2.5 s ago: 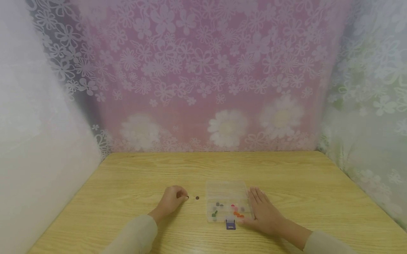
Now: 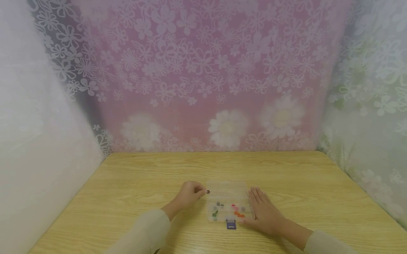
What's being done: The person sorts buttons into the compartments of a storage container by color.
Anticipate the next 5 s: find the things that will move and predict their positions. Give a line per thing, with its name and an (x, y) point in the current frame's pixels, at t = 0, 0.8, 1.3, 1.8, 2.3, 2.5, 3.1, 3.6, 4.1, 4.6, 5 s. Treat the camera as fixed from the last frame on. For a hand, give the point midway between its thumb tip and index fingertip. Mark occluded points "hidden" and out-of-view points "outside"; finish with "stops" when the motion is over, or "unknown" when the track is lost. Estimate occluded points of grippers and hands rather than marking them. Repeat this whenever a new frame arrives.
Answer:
small dark brown button: (208, 192) (223, 193) (234, 196) (242, 198) (245, 200) (246, 202) stops
left hand: (211, 192) (225, 193) (236, 196) (244, 198) (247, 201) (248, 203) (249, 203) (242, 198) (231, 194) (222, 192) (215, 189)

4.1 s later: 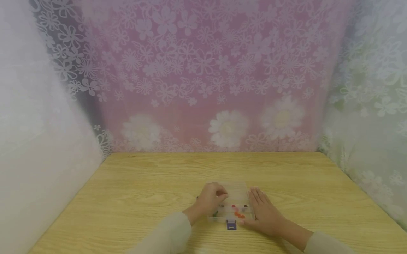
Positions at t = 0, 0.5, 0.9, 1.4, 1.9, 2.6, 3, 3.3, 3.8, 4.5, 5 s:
small dark brown button: (197, 198) (197, 198) (197, 198) (197, 198) (197, 198) (198, 198) (199, 197) (199, 197) (200, 196) (205, 194) (212, 192)
left hand: (231, 195) (222, 193) (215, 189) (205, 188) (203, 195) (203, 198) (203, 199) (203, 198) (204, 196) (208, 194) (216, 192)

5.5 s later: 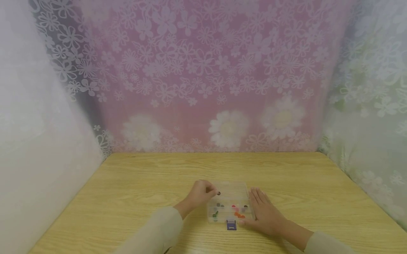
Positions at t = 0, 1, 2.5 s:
small dark brown button: (219, 193) (242, 198) (246, 206)
left hand: (222, 193) (244, 197) (250, 202)

